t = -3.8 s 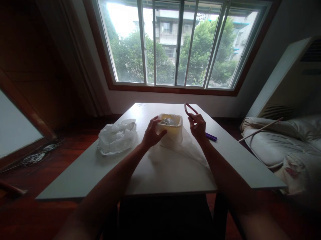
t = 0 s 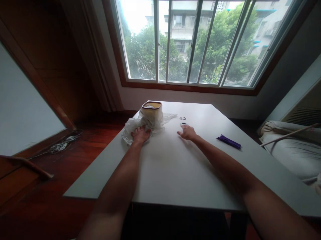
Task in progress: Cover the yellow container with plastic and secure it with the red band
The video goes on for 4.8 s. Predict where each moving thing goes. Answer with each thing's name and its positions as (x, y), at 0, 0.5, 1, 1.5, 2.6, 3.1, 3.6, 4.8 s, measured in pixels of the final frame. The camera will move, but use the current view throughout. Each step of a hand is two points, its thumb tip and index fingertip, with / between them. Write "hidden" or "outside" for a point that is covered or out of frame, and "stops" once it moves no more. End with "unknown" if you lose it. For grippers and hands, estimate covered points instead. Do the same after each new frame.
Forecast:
yellow container: (152, 113) (152, 113) (152, 113) (152, 113) (152, 113) (155, 112) (159, 111) (190, 124)
red band: (151, 105) (151, 105) (151, 105) (151, 105) (151, 105) (156, 105) (159, 105) (193, 126)
translucent plastic liner bag: (155, 120) (155, 120) (155, 120) (155, 120) (155, 120) (158, 119) (162, 118) (178, 122)
crumpled white plastic bag: (135, 131) (137, 132) (138, 129) (142, 131) stops
purple packet: (229, 142) (219, 138) (173, 126) (177, 130) stops
left hand: (149, 129)/(144, 126) (151, 128)/(146, 127) (151, 127)/(146, 128) (183, 135)/(179, 135) (181, 139)/(176, 144) unknown
right hand: (177, 132)/(181, 127) (199, 139)/(202, 136) (164, 139)/(159, 133) (201, 137)/(199, 135) (195, 141)/(196, 141) (195, 141)/(197, 141) (195, 141)/(196, 141) (204, 127)/(202, 127)

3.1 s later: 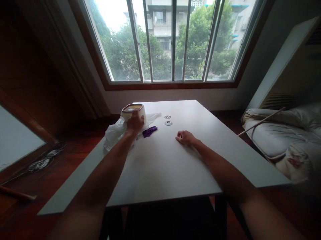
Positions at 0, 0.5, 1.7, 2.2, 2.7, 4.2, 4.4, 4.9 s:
yellow container: (138, 114) (141, 113) (171, 123) (171, 128) (172, 126) (168, 125) stops
red band: (137, 108) (142, 107) (173, 124) (173, 128) (174, 127) (171, 125) stops
translucent plastic liner bag: (143, 121) (146, 120) (161, 122) (164, 129) (164, 131) (161, 128) stops
right hand: (176, 139)/(178, 138) (176, 138)/(178, 138) (182, 125)/(181, 125) (181, 127)/(180, 128) (182, 126)/(182, 128) (175, 133)/(174, 132) (171, 138)/(171, 138) (170, 139)/(172, 139)

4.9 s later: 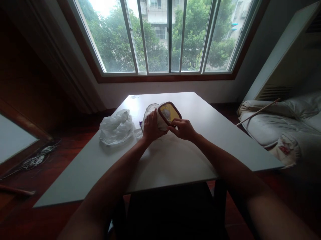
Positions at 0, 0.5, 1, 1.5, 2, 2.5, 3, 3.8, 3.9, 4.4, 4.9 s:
red band: (170, 115) (170, 115) (170, 115) (172, 111) (191, 98) (203, 115) (207, 120) stops
translucent plastic liner bag: (159, 120) (158, 120) (159, 119) (160, 120) (161, 120) (161, 120) (161, 121) (167, 127) (167, 127) (168, 128) (172, 129)
right hand: (169, 129)/(170, 129) (170, 126)/(172, 128) (171, 125)/(173, 127) (177, 119)/(179, 122) (200, 103)/(196, 109) (200, 118)/(203, 120) (197, 120)/(201, 121) (179, 127)/(181, 129) (179, 128)/(181, 129) (182, 124)/(185, 125) (190, 117)/(192, 116)

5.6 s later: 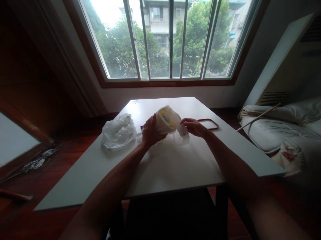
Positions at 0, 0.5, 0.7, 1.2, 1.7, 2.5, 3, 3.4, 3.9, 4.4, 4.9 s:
yellow container: (166, 121) (166, 121) (168, 123) (170, 128) (168, 128) (168, 126) (169, 126) (169, 125) (171, 125) (171, 124) (174, 122)
left hand: (166, 133)/(155, 114) (166, 134)/(156, 115) (167, 135)/(159, 116) (169, 140)/(169, 121) (168, 138)/(168, 120) (166, 136)/(162, 121) (167, 137)/(163, 122) (166, 137)/(163, 122) (166, 137)/(164, 122) (166, 137)/(163, 123) (165, 135)/(163, 122)
right hand: (184, 124)/(182, 124) (182, 121)/(185, 119) (180, 123)/(180, 121) (184, 119)/(184, 119) (188, 117)/(183, 116) (183, 119)/(186, 127) (182, 120)/(184, 127) (181, 121)/(183, 126) (182, 121)/(184, 124) stops

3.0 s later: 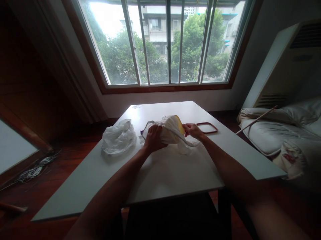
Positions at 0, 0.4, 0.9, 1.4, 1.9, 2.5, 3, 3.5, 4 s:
yellow container: (169, 131) (169, 130) (170, 129) (171, 129) (173, 126) (177, 122) (180, 120) (175, 120) (169, 122)
translucent plastic liner bag: (172, 133) (172, 133) (172, 133) (172, 133) (171, 133) (174, 135) (178, 136) (176, 138) (173, 141)
left hand: (166, 142)/(163, 127) (166, 142)/(163, 126) (166, 142)/(164, 127) (166, 141)/(163, 127) (165, 139)/(162, 127) (166, 137)/(165, 123) (170, 139)/(171, 135) (169, 138)/(165, 131) (164, 136)/(163, 134)
right hand: (181, 124)/(184, 131) (181, 125)/(183, 131) (182, 125)/(184, 128) (182, 126)/(183, 129) (184, 126)/(185, 129) (186, 125)/(188, 129) (190, 123)/(192, 127) (186, 124)/(189, 129) (179, 129)/(184, 133)

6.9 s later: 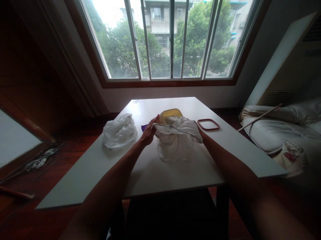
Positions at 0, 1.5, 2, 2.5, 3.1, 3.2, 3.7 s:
yellow container: (171, 117) hidden (171, 119) (165, 120) (163, 118) (162, 118) (155, 117)
translucent plastic liner bag: (177, 138) hidden (182, 141) (172, 143) (174, 132) (177, 127) (197, 116)
left hand: (155, 127)/(160, 118) (162, 132)/(155, 113) (169, 139)/(159, 116) (165, 130)/(166, 117) (168, 131)/(154, 113) (168, 132)/(153, 113) (163, 128)/(142, 112)

